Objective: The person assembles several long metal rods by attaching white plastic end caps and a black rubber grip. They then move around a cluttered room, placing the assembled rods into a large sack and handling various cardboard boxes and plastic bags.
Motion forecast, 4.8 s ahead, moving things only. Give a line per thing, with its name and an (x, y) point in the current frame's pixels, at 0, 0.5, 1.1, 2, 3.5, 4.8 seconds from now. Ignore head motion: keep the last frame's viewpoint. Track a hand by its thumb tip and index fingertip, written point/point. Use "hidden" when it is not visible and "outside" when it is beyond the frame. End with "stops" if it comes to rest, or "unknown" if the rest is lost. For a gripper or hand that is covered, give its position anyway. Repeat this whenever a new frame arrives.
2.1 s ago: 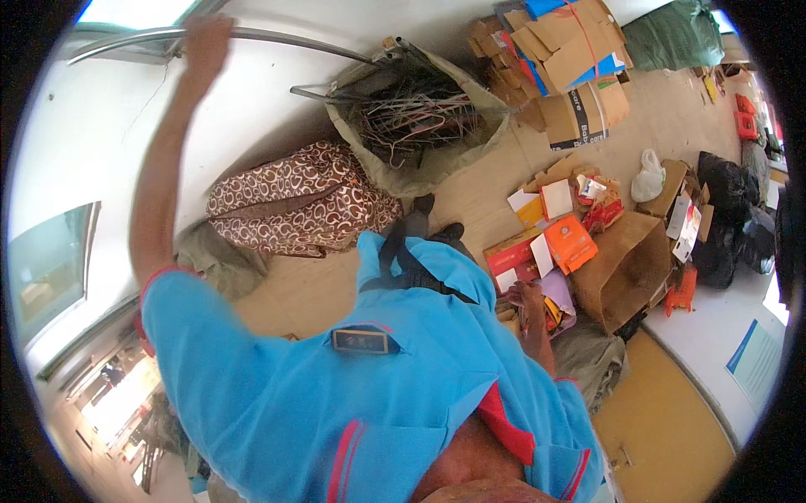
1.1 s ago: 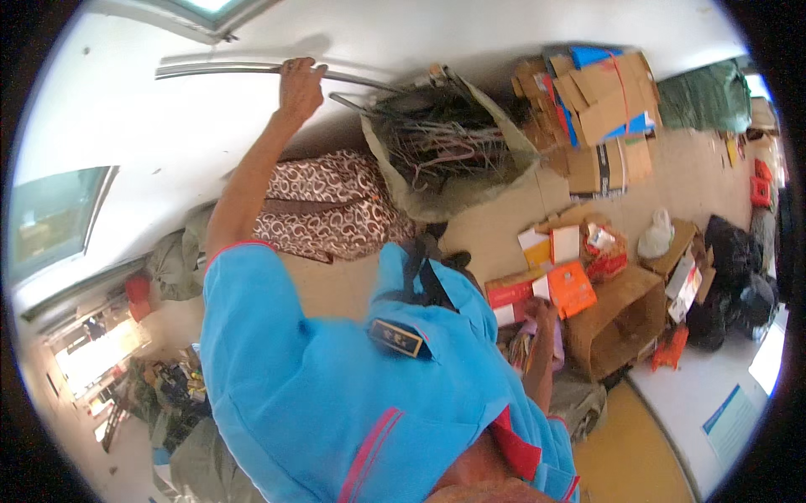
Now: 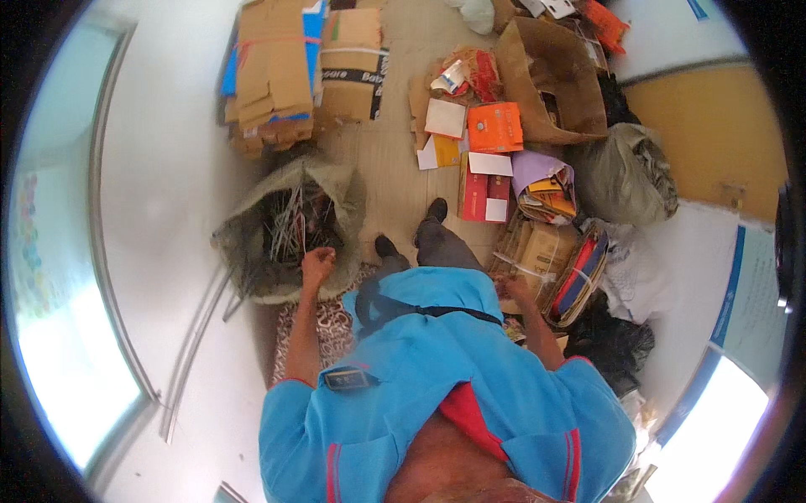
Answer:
white plastic bag with green print: (475, 13) (475, 13) (475, 13) (475, 13) (475, 13) outside
left hand: (330, 252)/(329, 250) (353, 232)/(347, 229) (339, 103)/(343, 106) (361, 148)/(355, 150) (353, 8)/(354, 14) outside
right hand: (502, 275)/(500, 282) (527, 219)/(523, 225) (492, 245)/(486, 245) (534, 217)/(530, 221) (505, 34)/(504, 40) outside/(453, 4)

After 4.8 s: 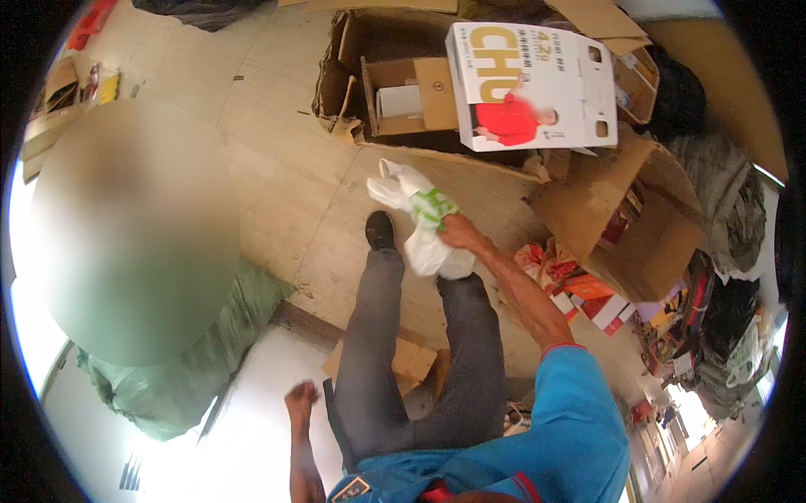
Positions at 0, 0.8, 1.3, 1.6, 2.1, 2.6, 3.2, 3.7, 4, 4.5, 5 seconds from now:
white plastic bag with green print: (424, 220) (454, 339) (538, 358) (568, 408) (585, 418) (615, 419) (631, 396) (608, 437) (620, 445) (637, 448) (645, 435)
left hand: (314, 385)/(314, 383) (446, 353)/(443, 323) (516, 374)/(520, 343) (535, 453)/(552, 421) (549, 443)/(562, 421) (582, 439)/(591, 419) (607, 411)/(611, 397) (586, 447)/(587, 445) (606, 459)/(606, 453) (630, 462)/(630, 455) (643, 439)/(644, 435)
right hand: (437, 234)/(442, 230) (487, 359)/(504, 329) (520, 369)/(515, 343) (554, 380)/(550, 351) (603, 419)/(600, 392) (602, 441)/(603, 419) (584, 464)/(576, 446) (597, 449)/(596, 440) (604, 452)/(604, 447) (628, 447)/(627, 443) (641, 439)/(636, 435)

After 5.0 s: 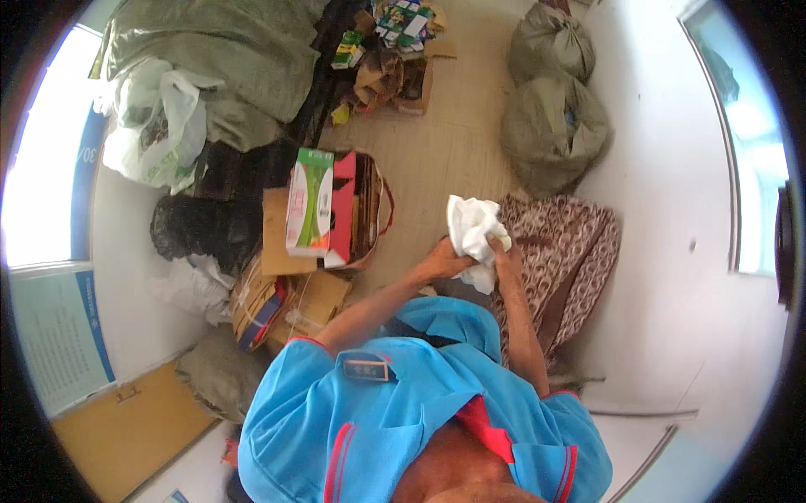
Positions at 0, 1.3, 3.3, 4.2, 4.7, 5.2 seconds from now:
white plastic bag with green print: (476, 234) outside outside outside outside outside
left hand: (479, 258)/(481, 232) outside outside outside outside outside
right hand: (496, 236)/(502, 230) outside outside outside outside outside

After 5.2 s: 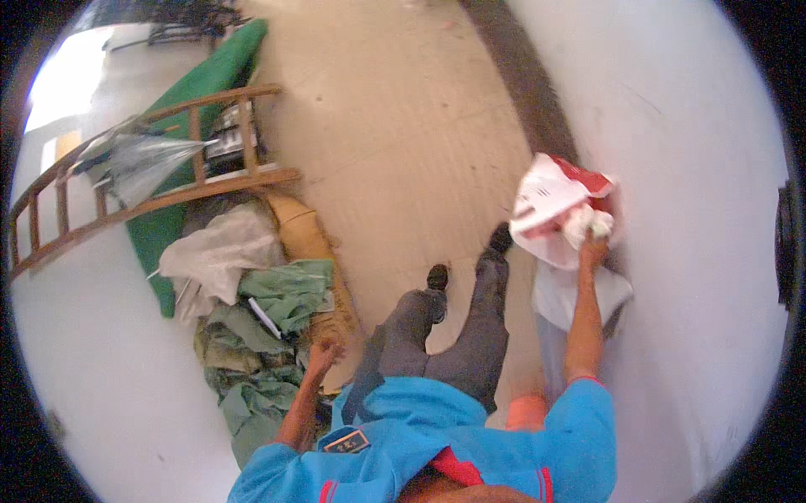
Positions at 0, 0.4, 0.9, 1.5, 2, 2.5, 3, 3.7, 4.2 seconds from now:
left hand: (337, 340)/(336, 340) (307, 344)/(309, 346) (265, 209)/(271, 211) (235, 132)/(239, 135) (236, 88)/(239, 87) (212, 63)/(216, 63) outside outside (226, 26)/(229, 24)
right hand: (586, 225)/(600, 229) (586, 229)/(612, 236) (544, 192)/(549, 198) outside outside outside (240, 24)/(237, 22) (243, 24)/(244, 23) (223, 30)/(225, 28)

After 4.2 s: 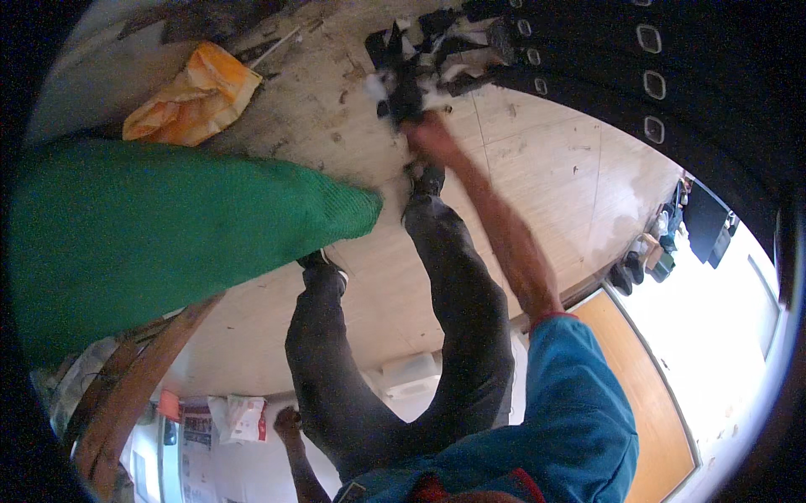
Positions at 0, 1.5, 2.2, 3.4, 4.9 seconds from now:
bunch of black and white straps: (409, 78) (387, 122) (353, 248) outside outside
black folding ladder: (652, 75) hidden (733, 95) hidden hidden
left hand: (286, 408)/(289, 408) (376, 177)/(372, 180) (327, 350)/(329, 339) outside outside

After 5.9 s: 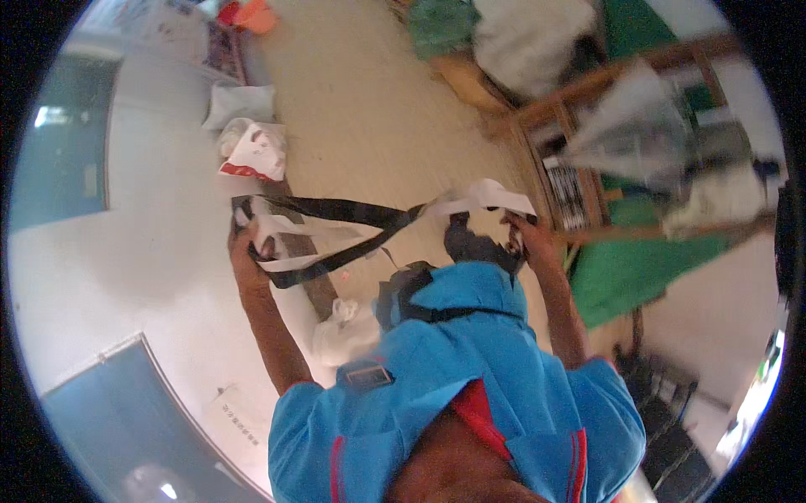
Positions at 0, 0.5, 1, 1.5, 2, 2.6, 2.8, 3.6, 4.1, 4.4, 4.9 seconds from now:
bunch of black and white straps: (371, 226) (334, 127) (287, 25) outside outside outside outside outside outside outside outside
left hand: (253, 223)/(249, 206) (309, 130)/(316, 128) (285, 13)/(293, 20) outside outside outside outside outside outside outside outside
right hand: (508, 214)/(503, 222) (357, 104)/(357, 103) (294, 34)/(300, 33) outside outside outside outside outside outside outside outside

